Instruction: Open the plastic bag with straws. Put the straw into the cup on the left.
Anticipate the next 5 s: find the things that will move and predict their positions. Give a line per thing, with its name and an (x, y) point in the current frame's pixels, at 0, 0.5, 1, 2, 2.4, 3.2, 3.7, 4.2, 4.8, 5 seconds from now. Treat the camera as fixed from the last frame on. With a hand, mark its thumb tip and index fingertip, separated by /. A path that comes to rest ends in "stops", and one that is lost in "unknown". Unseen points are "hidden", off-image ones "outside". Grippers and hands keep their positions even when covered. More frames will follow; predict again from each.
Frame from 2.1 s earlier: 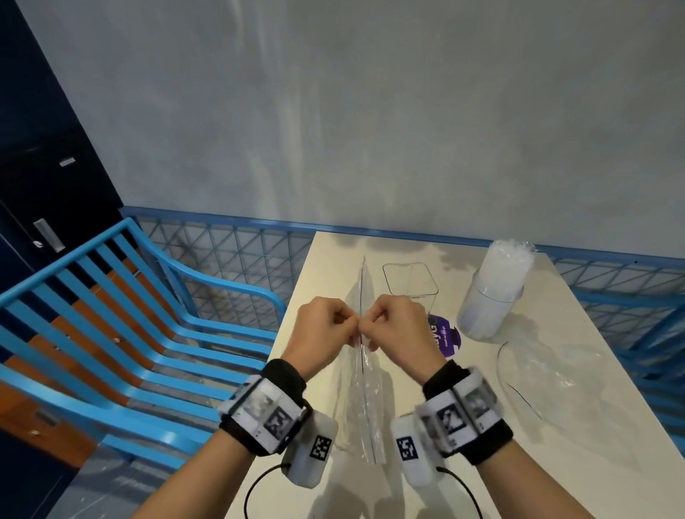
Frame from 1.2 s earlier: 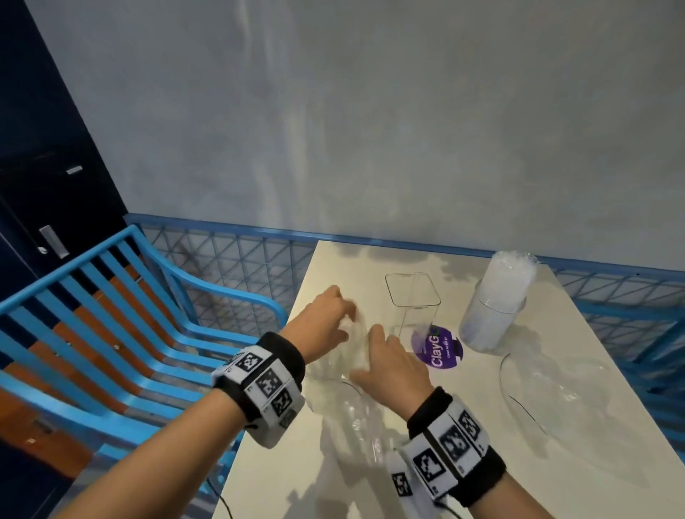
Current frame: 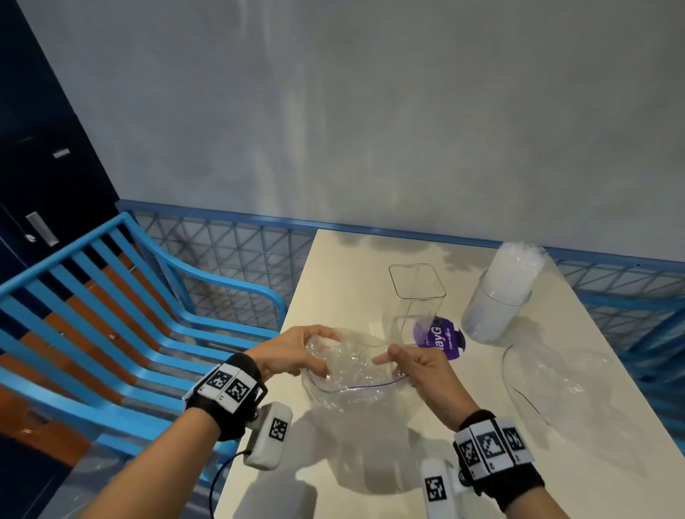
clear zip plastic bag: (356, 385) (366, 385) (361, 388) (361, 372) (357, 397) (358, 401) (361, 392) (388, 366) (382, 359) (382, 360)
bundle of clear straws: (353, 369) (364, 359) (359, 352) (361, 357) (358, 371) (351, 335) (349, 325) (362, 314) (350, 315) (348, 316)
left hand: (331, 379)/(349, 341) (345, 390)/(354, 331) (349, 381)/(333, 315) (337, 383)/(353, 313) (340, 423)/(327, 326) (366, 371)/(337, 331) (362, 366)/(342, 325) (374, 340)/(350, 307) (360, 340)/(340, 311) (359, 341)/(339, 313)
right hand: (391, 345)/(374, 360) (402, 335)/(391, 353) (405, 336)/(396, 363) (381, 322)/(365, 323) (377, 352)/(372, 371) (362, 364)/(372, 324) (363, 330)/(366, 312) (423, 232)/(422, 232) (428, 235)/(438, 228) (423, 251)/(441, 245)

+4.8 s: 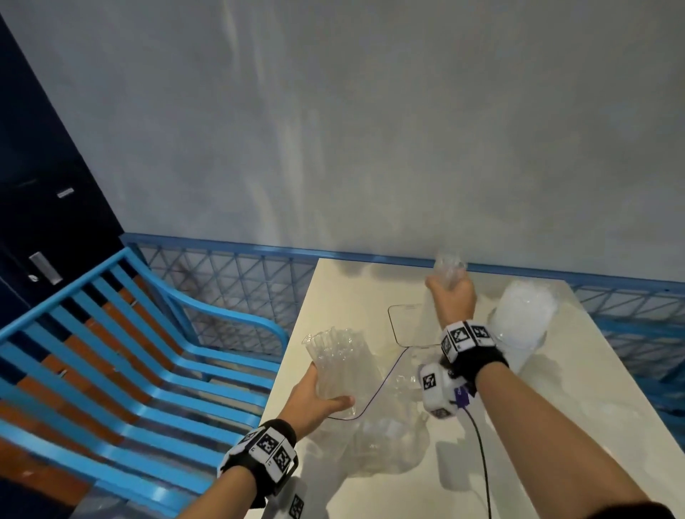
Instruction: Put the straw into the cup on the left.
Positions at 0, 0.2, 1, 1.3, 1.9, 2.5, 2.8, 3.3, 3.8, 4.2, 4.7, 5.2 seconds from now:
clear zip plastic bag: (380, 417) (381, 419) (368, 454) (374, 448) (391, 434) (389, 432) (390, 431) (384, 447) (390, 441) stops
bundle of clear straws: (345, 366) (343, 367) (344, 374) (357, 368) (360, 371) (355, 368) (356, 368) (365, 368) (362, 374) (362, 374) (360, 373) (358, 369)
left hand: (355, 397)/(335, 361) (354, 398)/(334, 362) (355, 418)/(342, 372) (359, 409)/(345, 366) (368, 402)/(351, 362) (364, 399)/(347, 361) (364, 399)/(348, 361) (367, 401)/(357, 357) (377, 403)/(358, 361) (372, 402)/(356, 362) (370, 402)/(354, 362) (366, 399)/(352, 362)
right hand: (427, 278)/(438, 269) (423, 293)/(442, 284) (347, 394)/(361, 366) (367, 369)/(373, 361) (450, 226)/(444, 226) (419, 290)/(427, 273) (430, 267)/(421, 263) (360, 384)/(372, 358) (410, 325)/(405, 330) (464, 207)/(460, 209) (422, 265)/(437, 237) (414, 271)/(402, 271)

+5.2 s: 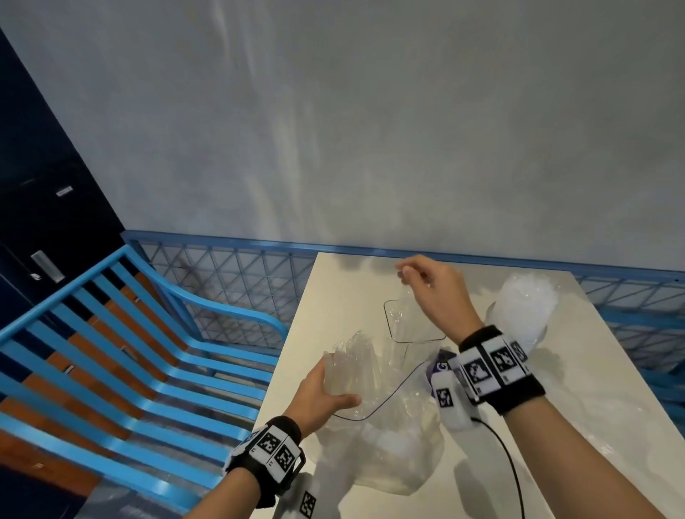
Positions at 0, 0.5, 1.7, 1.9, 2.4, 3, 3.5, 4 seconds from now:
clear zip plastic bag: (387, 437) (377, 436) (392, 434) (392, 435) (391, 434) (388, 431) (379, 449) (371, 448)
bundle of clear straws: (353, 367) (360, 371) (448, 227) (438, 270) (416, 295) (416, 315) stops
left hand: (361, 397)/(347, 360) (356, 398)/(354, 367) (365, 403)/(354, 370) (365, 402)/(352, 371) (365, 401)/(352, 368) (360, 399)/(350, 367) (363, 404)/(346, 370) (354, 422)/(362, 380)
right hand: (407, 267)/(396, 267) (354, 381)/(387, 326) (452, 182)/(466, 176) (444, 228)/(456, 223) (410, 263)/(409, 234) (380, 278)/(389, 250) (374, 400)/(396, 372) (342, 393)/(351, 372)

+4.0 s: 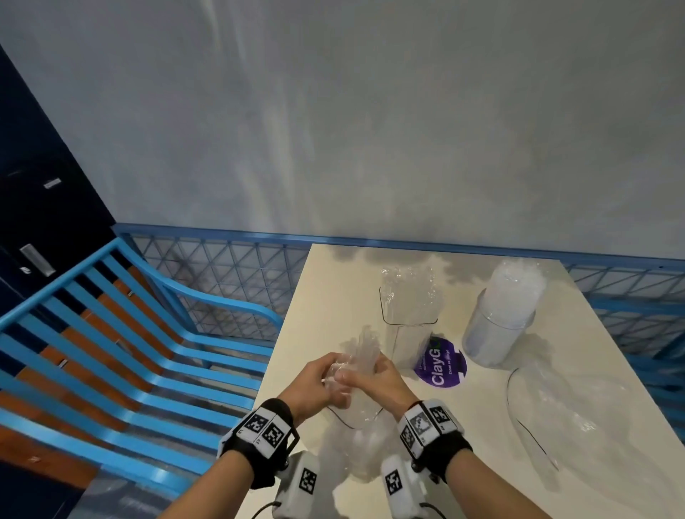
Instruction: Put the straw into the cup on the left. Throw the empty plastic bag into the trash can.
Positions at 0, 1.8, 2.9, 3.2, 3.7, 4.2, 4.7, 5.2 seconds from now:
clear zip plastic bag: (364, 428) (392, 412) stops

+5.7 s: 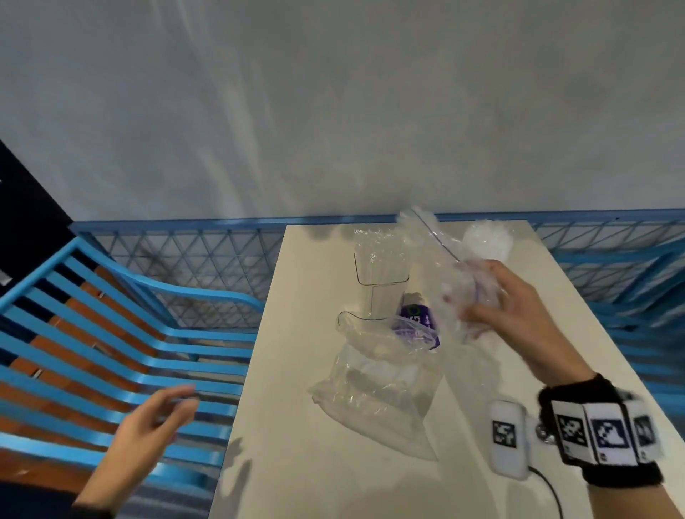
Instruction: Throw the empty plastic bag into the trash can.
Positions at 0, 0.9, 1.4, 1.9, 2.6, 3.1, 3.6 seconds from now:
clear zip plastic bag: (380, 382) (373, 391) (332, 339) (336, 338) (300, 330) (379, 373) hidden
empty clear zip plastic bag: hidden (261, 333) (322, 313) (324, 334) (294, 319) (373, 371) hidden

